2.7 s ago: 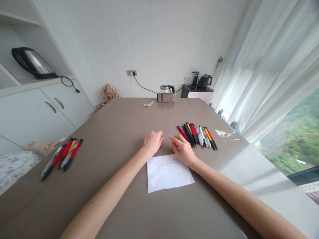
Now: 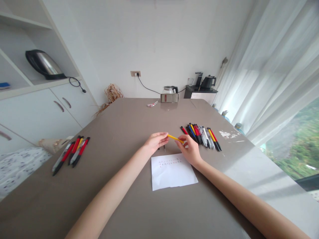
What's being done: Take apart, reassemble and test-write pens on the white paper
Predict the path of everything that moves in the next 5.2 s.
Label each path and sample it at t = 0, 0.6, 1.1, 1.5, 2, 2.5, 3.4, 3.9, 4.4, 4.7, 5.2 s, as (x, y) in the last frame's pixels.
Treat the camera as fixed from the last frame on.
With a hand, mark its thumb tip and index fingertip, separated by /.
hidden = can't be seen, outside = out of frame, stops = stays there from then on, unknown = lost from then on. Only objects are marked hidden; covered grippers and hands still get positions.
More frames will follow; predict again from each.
yellow pen barrel: (175, 139) (177, 140) (178, 140) (178, 140) (178, 140) (181, 140) (183, 134) (180, 132) (174, 138) (157, 130) (158, 137)
left hand: (168, 135)/(168, 134) (169, 135)/(170, 135) (170, 141)/(171, 142) (169, 141)/(169, 142) (172, 135)/(173, 136) (174, 140)/(175, 140) (174, 139)/(175, 140) (176, 139)/(176, 142) (177, 134)/(177, 134) (160, 128)/(160, 127) (161, 133)/(161, 131)
right hand: (179, 143)/(179, 140) (178, 143)/(175, 136) (179, 142)/(176, 136) (179, 142)/(177, 138) (178, 142)/(177, 140) (179, 142)/(181, 137) (183, 138)/(181, 134) (183, 138)/(179, 134) (173, 148)/(171, 141) (177, 142)/(173, 139) (172, 136)/(175, 136)

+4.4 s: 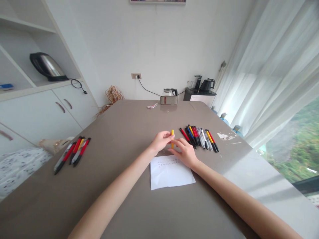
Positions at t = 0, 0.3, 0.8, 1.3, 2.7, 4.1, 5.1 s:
yellow pen barrel: (172, 139) (156, 131) (157, 138) (159, 139) (162, 142) (163, 140) (162, 138)
small white plastic plunger: (171, 144) (171, 144) (171, 144) (171, 144) (167, 134) hidden hidden
left hand: (175, 135)/(175, 135) (159, 129)/(159, 128) (160, 134)/(160, 133) (163, 135)/(163, 135) (166, 139)/(166, 138) (166, 137)/(166, 134) (164, 134)/(165, 132)
right hand: (172, 149)/(170, 142) (175, 143)/(172, 141) (171, 137)/(173, 137) (171, 143)/(175, 142) (170, 134)/(172, 137) (165, 129)/(164, 130) (167, 144)/(165, 141)

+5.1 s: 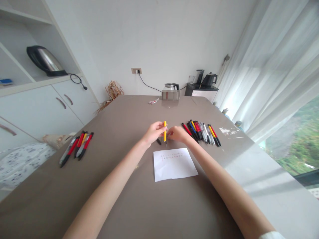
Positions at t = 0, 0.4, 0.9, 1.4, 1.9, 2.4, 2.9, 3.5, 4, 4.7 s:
small white plastic cam: (168, 137) (168, 137) (168, 137) (169, 137) (168, 130) (168, 122) (167, 122) hidden hidden hidden
right hand: (170, 138)/(168, 136) (171, 138)/(169, 137) (171, 136)/(171, 137) (170, 135)/(169, 135) (171, 137)/(169, 137) (170, 123)/(168, 122) (168, 122)/(167, 122) (168, 122)/(166, 123) (167, 121)/(167, 125) (176, 134)/(178, 132)

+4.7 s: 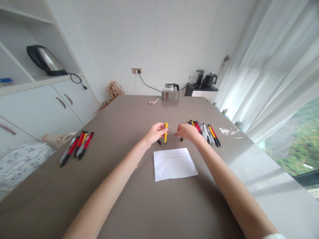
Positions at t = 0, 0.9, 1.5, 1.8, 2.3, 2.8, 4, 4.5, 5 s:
thin ink refill: (166, 144) (166, 144) (170, 135) (170, 135) (174, 126) (177, 112) (167, 117) stops
right hand: (176, 134)/(178, 132) (174, 135)/(177, 133) (175, 139)/(173, 137) (175, 139)/(174, 137) (174, 132)/(176, 132) (176, 117)/(175, 118) (171, 121)/(169, 123) (168, 129)/(167, 131) (164, 137)/(165, 137)

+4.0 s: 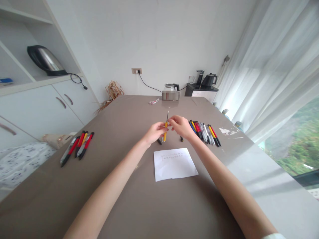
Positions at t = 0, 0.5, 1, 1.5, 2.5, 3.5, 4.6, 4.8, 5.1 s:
yellow pen barrel: (165, 132) (165, 132) (164, 132) (164, 132) (165, 132) (168, 137) (167, 136) (167, 135) (159, 126)
thin ink refill: (167, 118) (167, 117) (166, 117) (166, 116) (168, 117) (173, 122) (171, 123) (169, 122) (159, 111)
left hand: (168, 129)/(169, 127) (168, 128)/(168, 126) (167, 128)/(168, 126) (167, 128)/(168, 126) (168, 128)/(169, 126) (172, 134)/(172, 133) (171, 132)/(171, 131) (170, 131)/(170, 130) (163, 122)/(163, 121)
right hand: (172, 121)/(169, 123) (168, 130)/(167, 131) (165, 137)/(165, 137) (165, 139)/(165, 139) (170, 138)/(167, 138) (181, 114)/(178, 112) (173, 118)/(172, 118) (171, 118)/(169, 121) (164, 128)/(164, 130)

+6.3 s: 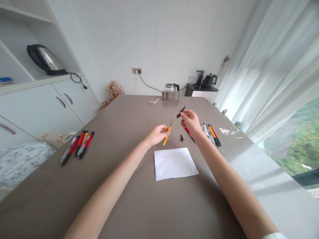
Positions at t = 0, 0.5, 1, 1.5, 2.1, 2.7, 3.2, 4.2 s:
yellow pen barrel: (167, 136) (167, 137) (166, 137) (166, 127) (164, 128) (162, 129) stops
black pen grip section: (181, 112) (179, 112) (179, 112) (172, 117) (172, 120) (170, 123) (171, 123) (171, 126)
left hand: (172, 133)/(171, 132) (172, 134)/(171, 133) (172, 134)/(171, 133) (169, 129)/(168, 128) (169, 127)/(168, 126) (168, 128)/(166, 128) (167, 127)/(166, 129) (169, 128)/(167, 131)
right hand: (181, 113)/(181, 113) (180, 112)/(179, 112) (179, 113)/(179, 113) (172, 119)/(173, 120) (171, 121)/(173, 125) (174, 119)/(176, 124) (174, 122)/(174, 123) (173, 122)/(177, 130)

